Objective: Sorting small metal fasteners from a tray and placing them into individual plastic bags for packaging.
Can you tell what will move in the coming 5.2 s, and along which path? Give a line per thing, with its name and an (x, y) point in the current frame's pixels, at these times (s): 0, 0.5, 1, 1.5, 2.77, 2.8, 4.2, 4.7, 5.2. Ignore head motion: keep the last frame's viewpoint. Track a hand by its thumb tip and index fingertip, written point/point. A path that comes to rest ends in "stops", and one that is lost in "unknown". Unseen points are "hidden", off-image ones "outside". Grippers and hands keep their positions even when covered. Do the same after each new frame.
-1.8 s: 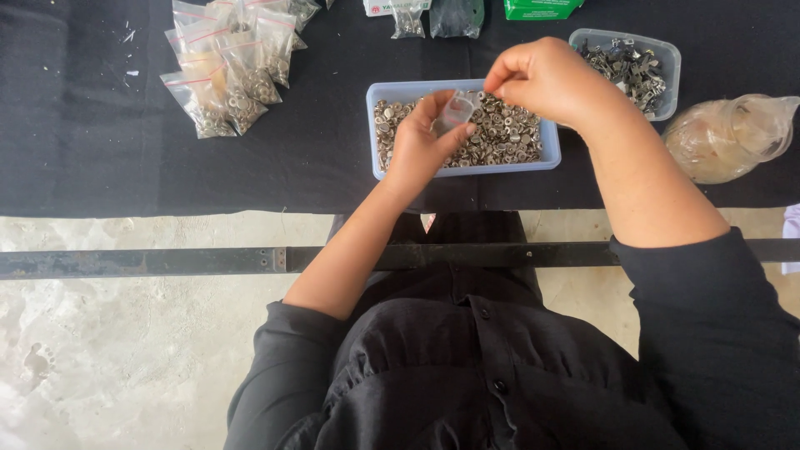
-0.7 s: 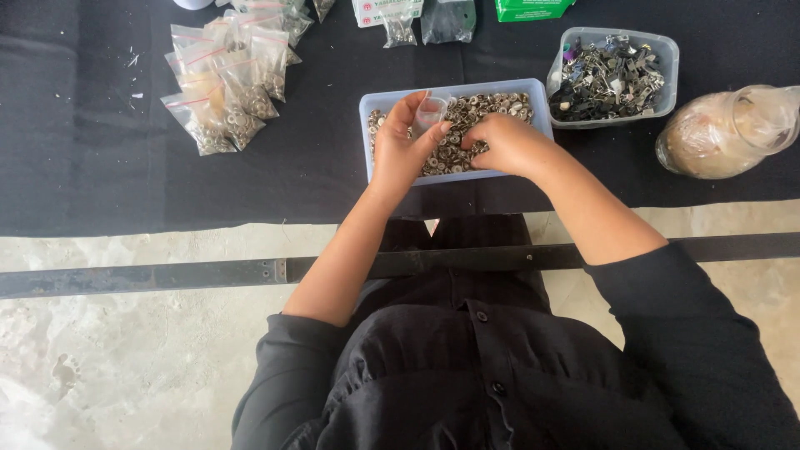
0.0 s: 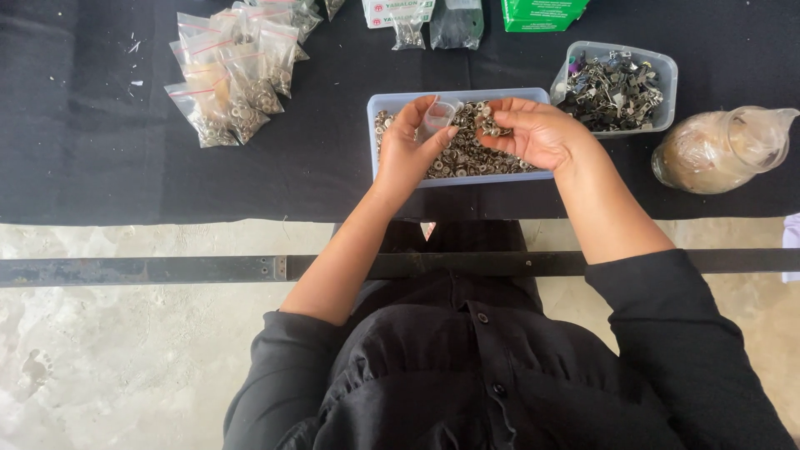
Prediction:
small clear zip bag with fasteners: (436, 120) (446, 120) (453, 123) (453, 123) (450, 127) (450, 127) (429, 114) (429, 113) (447, 140)
pinch of silver metal fasteners: (492, 124) (495, 113) (481, 110) (481, 111) (467, 114) (467, 115) hidden hidden hidden
pinch of silver metal fasteners: hidden hidden hidden hidden hidden hidden (467, 161) (492, 136) (472, 109)
left hand: (459, 131)/(438, 101) (459, 137)/(446, 107) (464, 145)/(451, 112) (464, 144)/(452, 112) (463, 143)/(451, 111) (463, 142)/(452, 112) (445, 123)/(427, 99) (444, 122)/(433, 101) (428, 113)/(453, 98)
right hand: (493, 116)/(489, 108) (495, 115)/(486, 103) (481, 110)/(469, 102) (478, 108)/(470, 102) (473, 110)/(453, 113) (474, 112)/(452, 114) (469, 172)/(465, 156) (493, 139)/(487, 124) (481, 114)/(469, 99)

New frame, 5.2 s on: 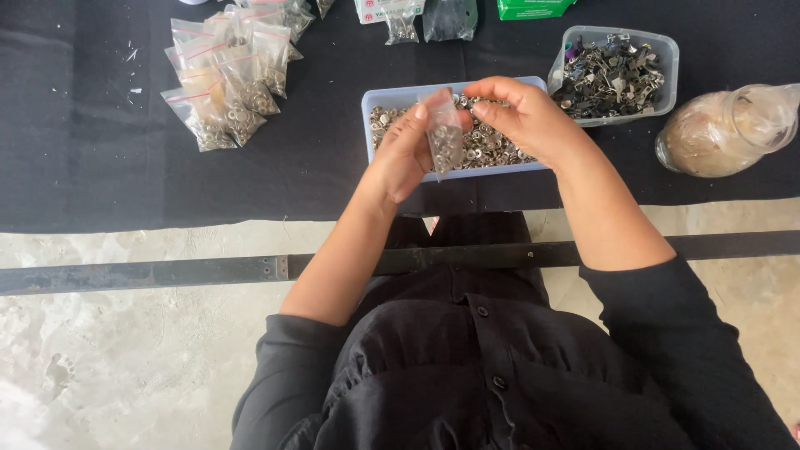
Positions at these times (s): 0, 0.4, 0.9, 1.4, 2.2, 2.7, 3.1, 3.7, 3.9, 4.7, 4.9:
small clear zip bag with fasteners: (444, 135) (458, 143) (453, 165) (406, 238) (226, 117) (200, 113) stops
empty clear zip bag: (764, 112) (764, 112) (764, 112) (764, 112) (764, 112) (764, 112) (764, 112) (764, 112) (764, 112) (640, 161) (567, 192)
left hand: (422, 108)/(448, 92) (478, 170)/(477, 141) (470, 194)/(473, 148) (398, 238)/(403, 231) (218, 81)/(202, 59) (333, 238)/(297, 203) (319, 224)/(302, 200) (314, 222)/(312, 209) (314, 220)/(314, 209) (490, 254)/(486, 198) (523, 260)/(514, 202)
right hand: (476, 107)/(464, 93) (469, 137)/(481, 127) (468, 158)/(480, 151) (458, 223)/(458, 220) (523, 225)/(523, 211) (514, 218)/(513, 210) (514, 217)/(510, 211) (700, 175)/(706, 177) outside (695, 161)/(691, 163) (610, 196)/(614, 191)

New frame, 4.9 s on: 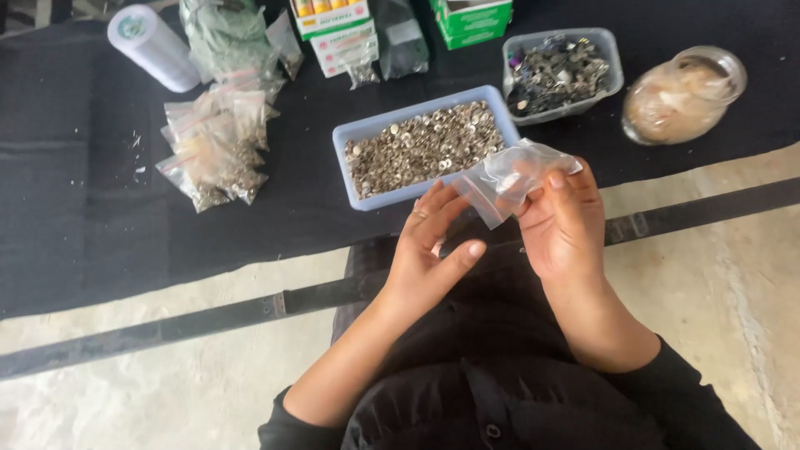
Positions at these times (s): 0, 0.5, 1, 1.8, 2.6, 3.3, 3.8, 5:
empty clear zip bag: (515, 179) (452, 212) (456, 241) (356, 260) (368, 259) (369, 261) (366, 261) (376, 259)
left hand: (486, 248)/(470, 198) (439, 235)/(426, 240) (466, 265)/(455, 233) (348, 255)/(343, 245) (358, 251)/(359, 243) (360, 253)/(357, 247) (358, 255)/(356, 249) (366, 254)/(366, 252)
right hand: (551, 173)/(556, 167) (498, 199)/(499, 183) (471, 233)/(471, 235) (721, 101)/(681, 91) (693, 91)/(685, 89) (755, 40)/(734, 55) (664, 33)/(645, 25) (574, 128)/(571, 138)

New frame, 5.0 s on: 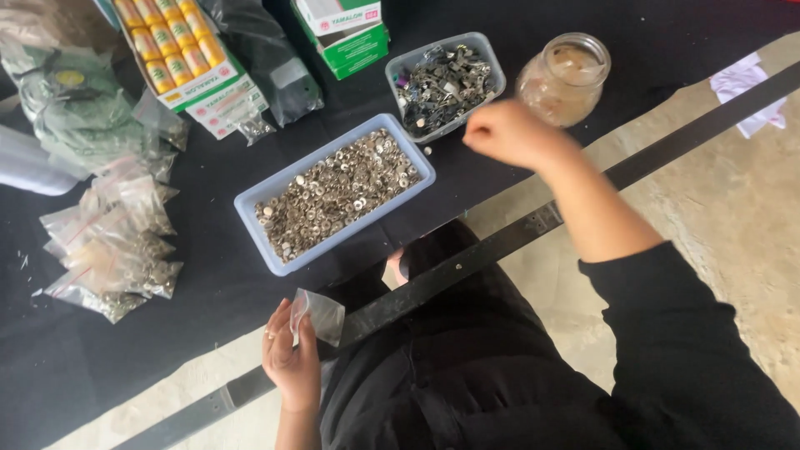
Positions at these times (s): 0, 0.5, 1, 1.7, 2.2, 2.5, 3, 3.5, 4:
empty clear zip bag: (318, 316) (314, 323) (313, 288) (370, 350) (368, 396) (375, 385) (330, 350) (250, 203) (274, 200)
left hand: (302, 319)/(302, 316) (305, 321)/(292, 315) (315, 283)/(301, 289) (372, 360)/(375, 326) (387, 385)/(406, 338) (400, 398)/(414, 344) (335, 357)/(341, 320) (261, 209)/(244, 180) (286, 205)/(266, 179)
right hand: (469, 137)/(470, 146) (437, 159)/(445, 161) (360, 190)/(343, 180) (390, 351)/(380, 343) (394, 393)/(387, 396) (389, 412)/(415, 382) (356, 228)/(342, 226) (325, 217)/(324, 219) (367, 208)/(335, 182)

